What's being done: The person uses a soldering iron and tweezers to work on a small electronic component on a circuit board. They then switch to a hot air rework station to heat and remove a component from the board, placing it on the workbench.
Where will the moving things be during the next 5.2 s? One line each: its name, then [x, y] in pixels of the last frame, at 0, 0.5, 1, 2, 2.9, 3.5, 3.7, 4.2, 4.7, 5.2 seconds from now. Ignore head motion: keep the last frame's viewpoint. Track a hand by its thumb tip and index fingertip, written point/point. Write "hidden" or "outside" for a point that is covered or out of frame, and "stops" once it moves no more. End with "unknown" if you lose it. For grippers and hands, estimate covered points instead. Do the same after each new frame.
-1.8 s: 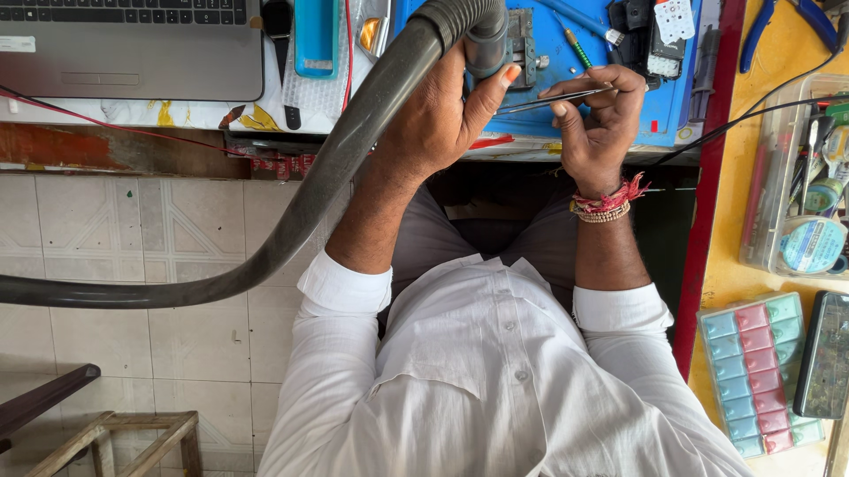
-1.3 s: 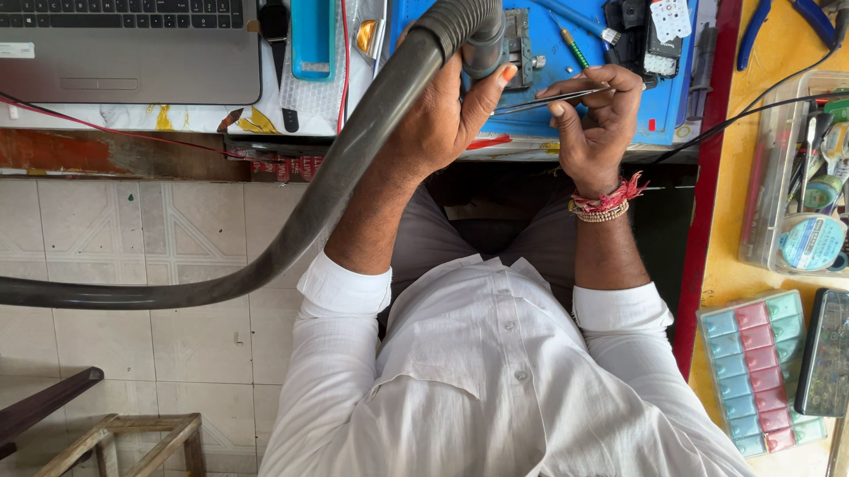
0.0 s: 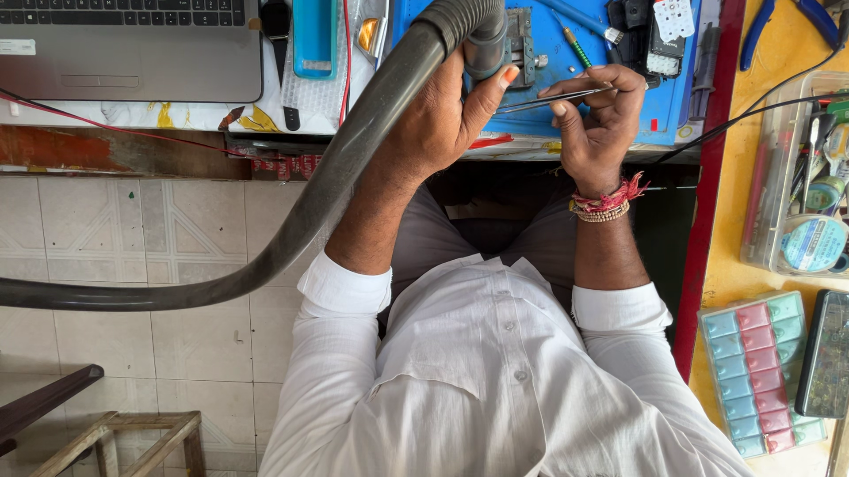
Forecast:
hot air gun with grey hose: [467, 19] [466, 21] [467, 21] [461, 23] [459, 31] [464, 28] [489, 4] [492, 4] [481, 8] [480, 10]
metal tweezers: [556, 98] [556, 97] [555, 97] [552, 98] [550, 84] [566, 75] [569, 75] hidden hidden hidden
left hand: [513, 86]/[481, 23] [512, 85]/[481, 30] [512, 87]/[482, 32] [508, 85]/[479, 34] [503, 82]/[467, 41] [484, 88]/[453, 40] [502, 72]/[455, 1] [505, 72]/outside [506, 77]/outside [500, 76]/[432, 2]
right hand: [554, 98]/[594, 73] [555, 99]/[593, 72] [554, 98]/[593, 72] [551, 97]/[588, 72] [540, 85]/[579, 59] [540, 83]/[579, 54] [536, 82]/[574, 53] [542, 84]/[583, 45] [542, 81]/[590, 37] [542, 81]/[585, 43]

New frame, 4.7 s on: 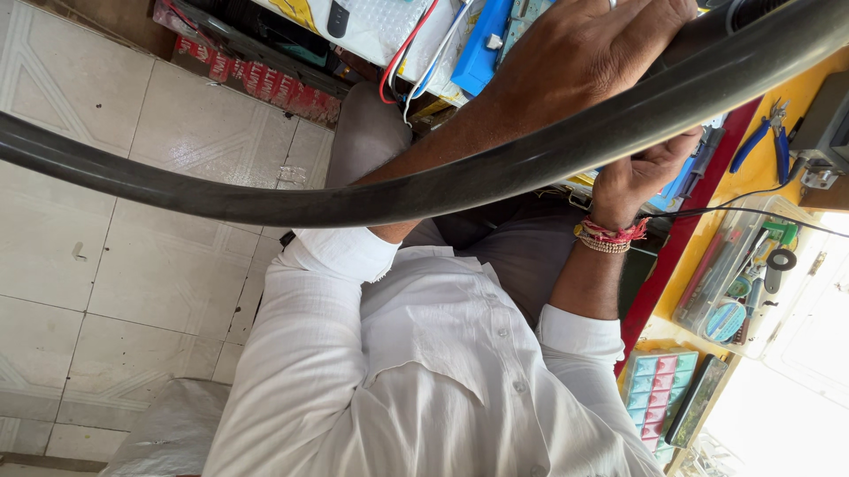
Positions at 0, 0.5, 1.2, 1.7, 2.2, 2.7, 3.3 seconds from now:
left hand: [686, 108]/outside [682, 104]/outside [670, 100]/[683, 1] [671, 106]/[677, 9] [677, 103]/[682, 7] [671, 104]/[677, 7] [675, 88]/[683, 10]

